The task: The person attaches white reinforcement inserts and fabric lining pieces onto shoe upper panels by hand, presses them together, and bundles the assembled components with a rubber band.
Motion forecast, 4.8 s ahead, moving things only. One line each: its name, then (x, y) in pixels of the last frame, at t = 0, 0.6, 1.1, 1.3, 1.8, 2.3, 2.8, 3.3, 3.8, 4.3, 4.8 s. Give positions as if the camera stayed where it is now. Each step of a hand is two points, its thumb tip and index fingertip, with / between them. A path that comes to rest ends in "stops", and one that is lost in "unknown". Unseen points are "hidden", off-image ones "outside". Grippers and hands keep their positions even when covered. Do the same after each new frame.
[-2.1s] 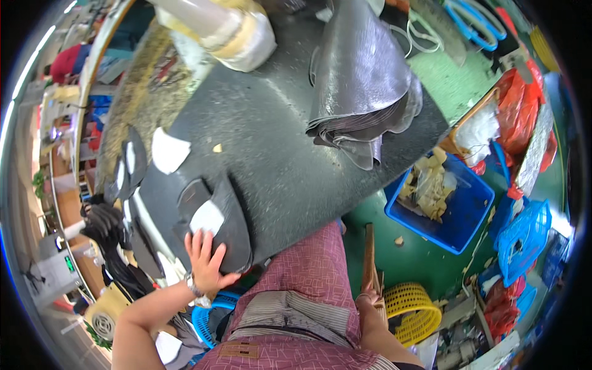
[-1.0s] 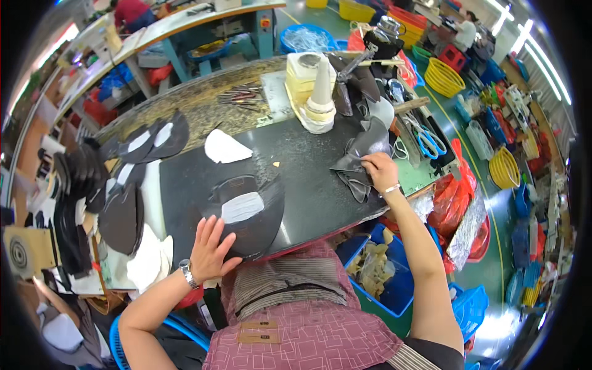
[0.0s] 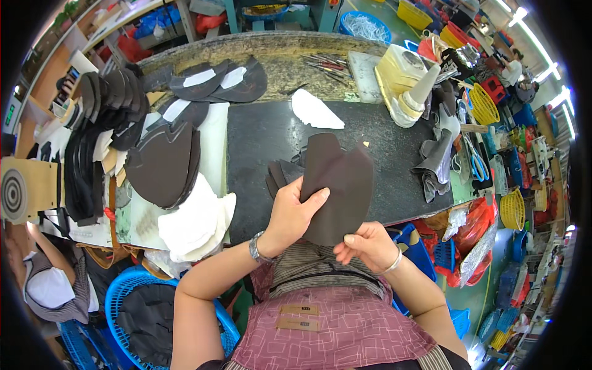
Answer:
dark brown fabric lining piece: (337, 190) (401, 247) (325, 246) (350, 225) (352, 219) (341, 216) (360, 240) (381, 233) (393, 246) (358, 177) (356, 237)
clear plastic backing film: hidden hidden hidden hidden hidden (380, 204) (413, 262) hidden hidden hidden hidden
left hand: (326, 191)/(328, 183) (339, 249)/(340, 214) (328, 219)/(335, 212) (344, 235)/(346, 211) (347, 237)/(348, 222) (324, 204)/(326, 205) (368, 202)/(363, 209) (408, 266)/(408, 251) (336, 203)/(337, 201) (328, 207)/(331, 205) (313, 224)/(332, 213)
right hand: (345, 236)/(338, 241) (403, 235)/(400, 243) (341, 228)/(343, 236) (340, 243)/(344, 244) (338, 247)/(350, 243) (336, 255)/(344, 255) (436, 262)/(437, 260) (421, 260)/(406, 243) (427, 234)/(408, 222) (396, 168)/(373, 160) (405, 214)/(367, 210)

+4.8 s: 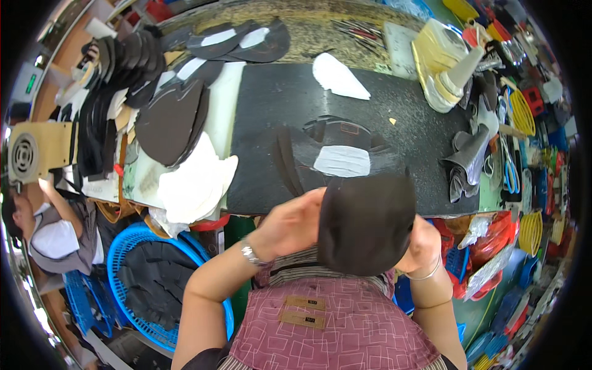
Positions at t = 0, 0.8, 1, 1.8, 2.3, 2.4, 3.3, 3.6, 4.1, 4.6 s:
dark brown fabric lining piece: (366, 225) (373, 241) (383, 247) (354, 225) (338, 257) (336, 232) (342, 188) (353, 200) (322, 171) (204, 106)
stack of dark shoe upper panels with white patch: (340, 161) (340, 161) (340, 161) (340, 161) (340, 161) (340, 161) (340, 161) (340, 161) (323, 166) (199, 107)
left hand: (314, 203)/(339, 193) (332, 217)/(346, 203) (309, 212)/(321, 209) (305, 195)/(317, 192) (284, 221)/(283, 215) (286, 196)/(286, 196) (329, 192)/(338, 181) (338, 196)/(364, 178) (283, 175)/(266, 152) (181, 131)/(184, 119)
right hand: (422, 211)/(377, 198) (415, 230)/(379, 220) (429, 239)/(394, 220) (418, 216)/(386, 213) (394, 241)/(391, 238) (392, 222)/(388, 220) (376, 174)/(381, 180) (385, 176)/(401, 162) (351, 195)/(371, 159) (373, 177)/(382, 145)

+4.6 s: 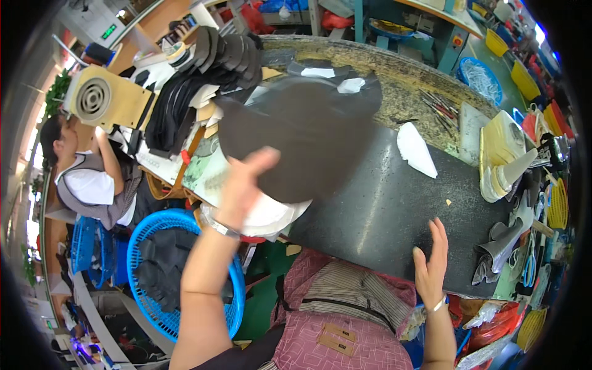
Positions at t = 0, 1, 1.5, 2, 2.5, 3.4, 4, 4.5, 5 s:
dark brown fabric lining piece: (298, 139) (254, 137) stops
dark shoe upper panel with white patch: (317, 72) (399, 204) (408, 226) stops
white crescent reinforcement insert: (415, 151) (415, 151) (450, 168) (442, 230) (442, 257) (418, 268) (392, 260) (398, 254) (399, 251)
left hand: (274, 156)/(278, 144) (355, 144)/(362, 131) (439, 162)/(437, 163) (430, 228)/(436, 226) (425, 250)/(433, 247) (385, 250)/(370, 193) (363, 245)/(359, 200) (366, 295)/(399, 269) (394, 282)/(416, 251)
right hand: (419, 248)/(435, 222) (419, 246)/(408, 229) (443, 238)/(453, 221) (444, 237)/(441, 228) (438, 261)/(434, 256) (440, 270)/(432, 259) (411, 254)/(414, 258) (423, 264)/(435, 267) (505, 254)/(506, 255)

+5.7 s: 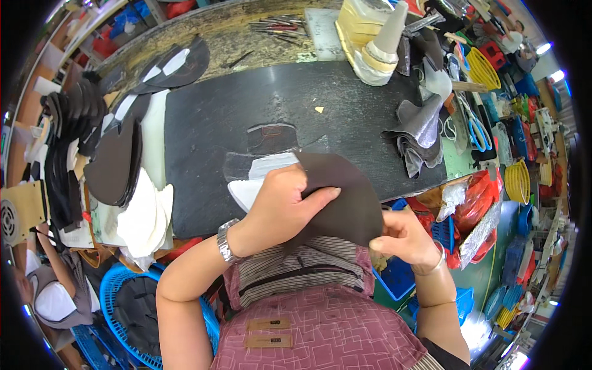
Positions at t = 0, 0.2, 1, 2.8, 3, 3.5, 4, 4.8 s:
dark brown fabric lining piece: (340, 199) (388, 222) (316, 189) (308, 247) (281, 257) (293, 234) (281, 296) (270, 177)
left hand: (331, 192)/(333, 176) (327, 204)/(325, 165) (302, 230)/(301, 198) (241, 260)/(241, 221) (250, 261)/(273, 217) (236, 222)/(240, 221) (224, 282)/(185, 238) (231, 165)/(211, 137)
right hand: (372, 236)/(359, 233) (408, 264)/(404, 266) (293, 227)/(307, 230) (362, 214)/(326, 203) (352, 216)/(312, 209) (388, 205)/(355, 188) (380, 268)/(373, 264) (327, 161)/(331, 167)

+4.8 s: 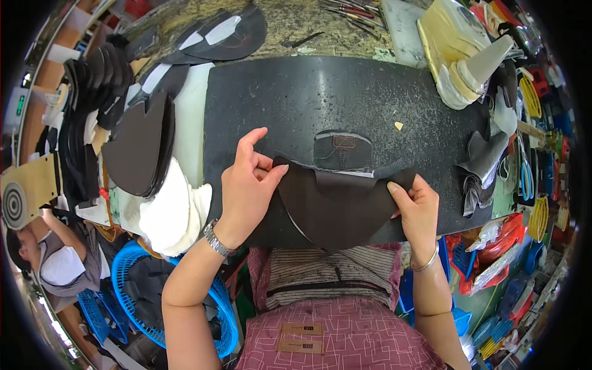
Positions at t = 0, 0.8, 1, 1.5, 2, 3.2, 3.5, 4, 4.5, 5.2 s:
dark shoe upper panel with white patch: (226, 32) (226, 32) (225, 27) (308, 15) (347, 179) (354, 198) (359, 188) (348, 179) stops
dark shoe upper panel with white patch: (191, 41) (191, 41) (191, 41) (255, 22) (273, 45) stops
left hand: (282, 169)/(261, 132) (347, 179)/(349, 125) (284, 70)/(271, 41) (293, 69)/(294, 53) (331, 224)/(333, 182) (358, 175)/(362, 166) (350, 187)/(365, 163) (362, 218)/(366, 167) (351, 214)/(361, 181) (355, 221)/(370, 187)
right hand: (391, 183)/(393, 189) (368, 213)/(379, 174) (373, 210)/(384, 173) (385, 210)/(403, 178) (370, 212)/(368, 197) (377, 181)/(378, 162) (382, 176)/(378, 165) (384, 196)/(379, 184) (385, 193)/(379, 184) (379, 211)/(380, 183)

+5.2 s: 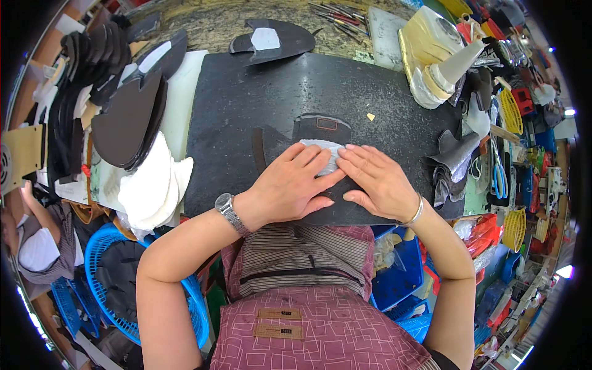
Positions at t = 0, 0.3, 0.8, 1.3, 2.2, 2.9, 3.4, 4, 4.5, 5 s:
white crescent reinforcement insert: hidden hidden (163, 179) (153, 171) (145, 189) (173, 157) (239, 113) (211, 113) (206, 118) (206, 118)
white crescent reinforcement insert: hidden hidden hidden hidden hidden hidden (156, 178) (160, 268) (198, 190) (335, 147)
left hand: (328, 203)/(343, 170) (328, 216)/(344, 180) (163, 190)/(154, 179) (158, 206)/(156, 200) (153, 200)/(126, 179) (168, 191)/(165, 182) (159, 186)/(134, 156) (128, 252)/(119, 255) (163, 157)/(132, 116) (306, 177)/(333, 145)
right hand: (351, 194)/(353, 167) (355, 195)/(357, 172) (297, 206)/(284, 185) (158, 206)/(155, 199) (148, 172)/(150, 168) (174, 190)/(158, 171) (226, 69)/(220, 80) (200, 73)/(203, 81) (218, 151)/(219, 150) (333, 207)/(342, 179)

